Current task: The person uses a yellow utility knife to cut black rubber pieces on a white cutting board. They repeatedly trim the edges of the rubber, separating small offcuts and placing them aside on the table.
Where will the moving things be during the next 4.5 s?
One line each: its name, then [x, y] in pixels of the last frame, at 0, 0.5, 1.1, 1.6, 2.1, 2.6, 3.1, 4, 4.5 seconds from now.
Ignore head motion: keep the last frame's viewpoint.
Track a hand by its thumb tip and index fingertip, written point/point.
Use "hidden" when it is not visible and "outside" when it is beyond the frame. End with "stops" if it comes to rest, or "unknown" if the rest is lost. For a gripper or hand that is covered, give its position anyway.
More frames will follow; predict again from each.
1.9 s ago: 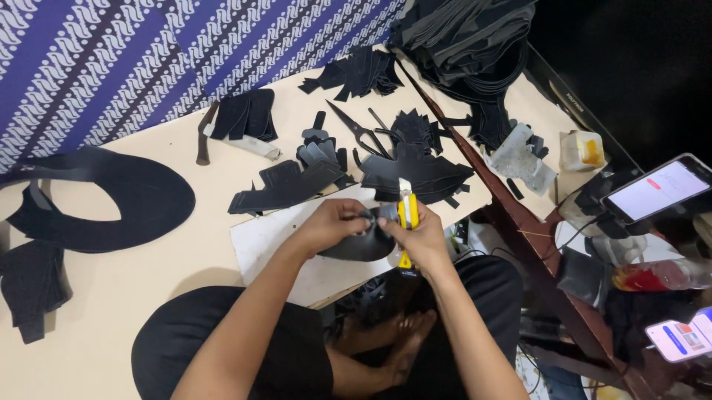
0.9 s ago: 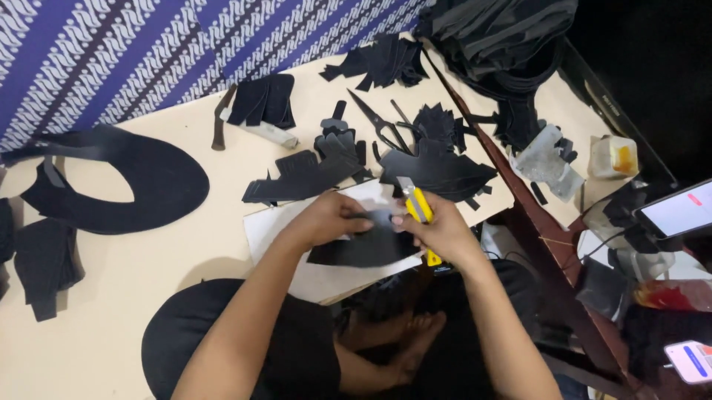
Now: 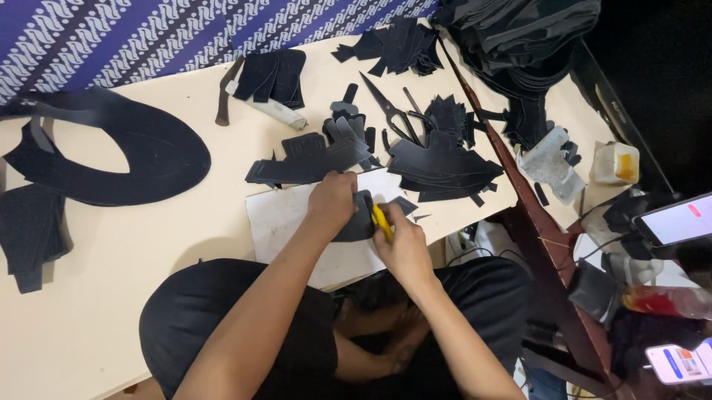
yellow utility knife: [382, 221] [377, 220] [373, 213] [372, 221] [378, 227] [379, 218] [375, 218] [405, 224] [423, 227]
left hand: [355, 209]/[354, 193] [354, 208]/[353, 194] [357, 192]/[350, 195] [352, 192]/[348, 195] [358, 200]/[352, 195] [357, 208]/[350, 196] [362, 204]/[351, 194] [359, 192]/[346, 188] [375, 204]/[370, 197]
right hand: [379, 234]/[379, 211] [376, 233]/[375, 211] [377, 232]/[375, 207] [376, 240]/[377, 214] [377, 241]/[378, 219] [378, 233]/[379, 207] [377, 232]/[378, 208] [379, 243]/[379, 217] [410, 221]/[413, 213]

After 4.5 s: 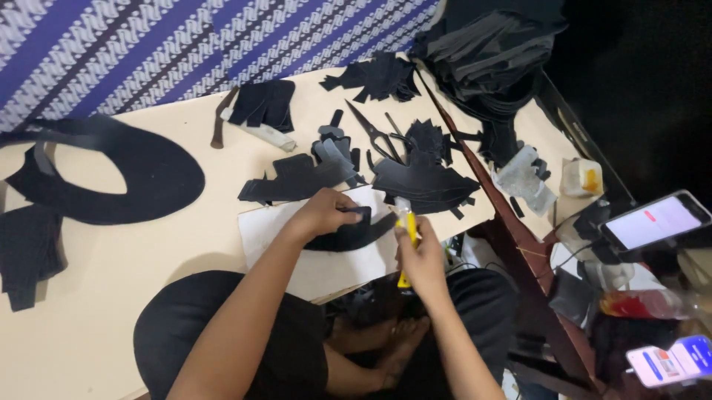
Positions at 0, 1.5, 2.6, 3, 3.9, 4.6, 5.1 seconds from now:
yellow utility knife: [407, 237] [444, 215] [368, 248] [360, 246] [357, 246] [352, 241] [357, 246]
black rubber piece with tab: [354, 232] [424, 185] stops
black rubber piece with tab: [296, 181] [302, 179] [351, 242] [353, 242] [351, 242] [357, 237] [356, 237]
left hand: [362, 217]/[358, 211] [294, 182]/[284, 168] [338, 220]/[338, 216] [339, 223]/[339, 217] [337, 224]/[340, 219] [338, 217]/[333, 214] [335, 217]/[330, 212]
right hand: [395, 231]/[397, 224] [429, 203]/[438, 205] [364, 261]/[364, 238] [358, 257]/[357, 234] [357, 255]/[356, 235] [356, 259]/[356, 234] [358, 266]/[357, 240]

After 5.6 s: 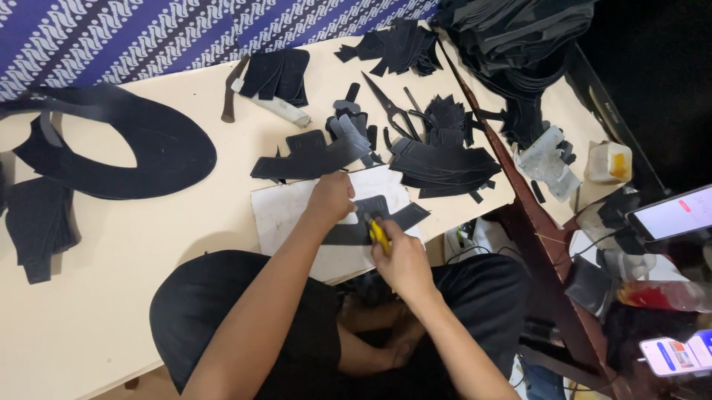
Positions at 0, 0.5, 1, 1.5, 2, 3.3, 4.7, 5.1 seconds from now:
yellow utility knife: [379, 234] [376, 227] [371, 223] hidden hidden [439, 202] [435, 198] [405, 218]
black rubber piece with tab: [368, 220] [367, 222] [366, 222] [368, 220] [370, 221] [393, 225] [395, 227] [356, 233]
left hand: [351, 207]/[352, 200] [351, 207]/[351, 200] [352, 206]/[351, 200] [351, 198]/[344, 191] [346, 196]/[344, 191] [395, 212]/[394, 206] [395, 223]/[392, 215] [338, 214]/[339, 206]
right hand: [379, 245]/[378, 223] [375, 237]/[374, 216] [371, 238]/[372, 216] [373, 242]/[374, 215] [374, 250]/[375, 223] [413, 206]/[416, 188] [403, 207]/[416, 182] [400, 230]/[400, 200]

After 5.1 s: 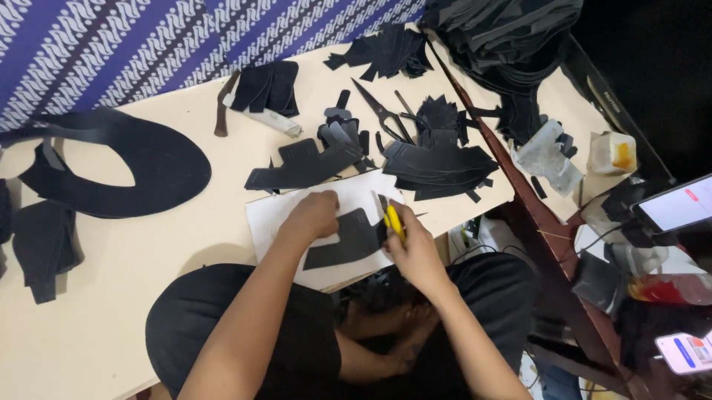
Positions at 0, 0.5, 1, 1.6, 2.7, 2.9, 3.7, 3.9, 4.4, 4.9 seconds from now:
yellow utility knife: [394, 221] [372, 237] [372, 238] [367, 238] [368, 245] [376, 247] [373, 238] [368, 234] hidden hidden
left hand: [332, 220]/[333, 211] [346, 216]/[355, 211] [348, 211]/[356, 214] [350, 207]/[356, 209] [351, 208]/[356, 208] [351, 218]/[354, 209] [353, 221]/[355, 210] [353, 208]/[354, 207] [346, 205]/[347, 205] [351, 212]/[351, 207]
right hand: [389, 234]/[389, 204] [371, 249]/[368, 224] [372, 248]/[370, 228] [369, 249]/[366, 227] [372, 261]/[369, 237] [372, 257]/[373, 235] [370, 248]/[367, 225] [370, 247]/[367, 224] [373, 258]/[372, 230] [374, 261]/[372, 234]

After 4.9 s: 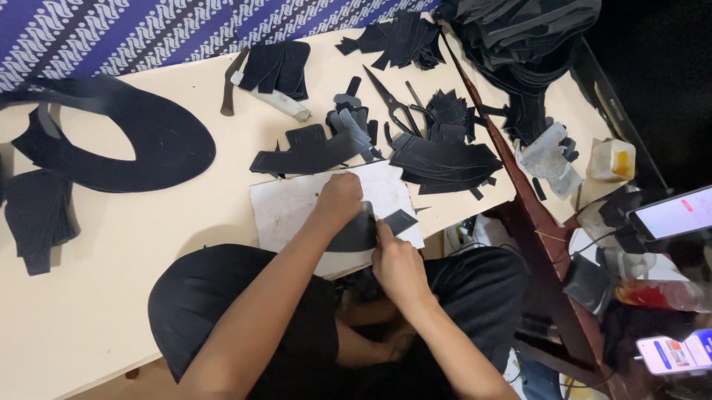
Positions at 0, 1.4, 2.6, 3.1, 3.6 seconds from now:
yellow utility knife: hidden [433, 208] [456, 205] [440, 250] [470, 203]
black rubber piece with tab: [358, 231] [388, 216] [397, 207] [407, 210] [447, 158]
left hand: [357, 201]/[357, 196] [409, 193]/[402, 188] [396, 198]/[397, 189] [397, 196]/[388, 197] [320, 143]/[315, 130]
right hand: [380, 251]/[379, 224] [409, 199]/[415, 195] [428, 197]/[435, 187] [427, 221]/[432, 233] [466, 177]/[466, 183]

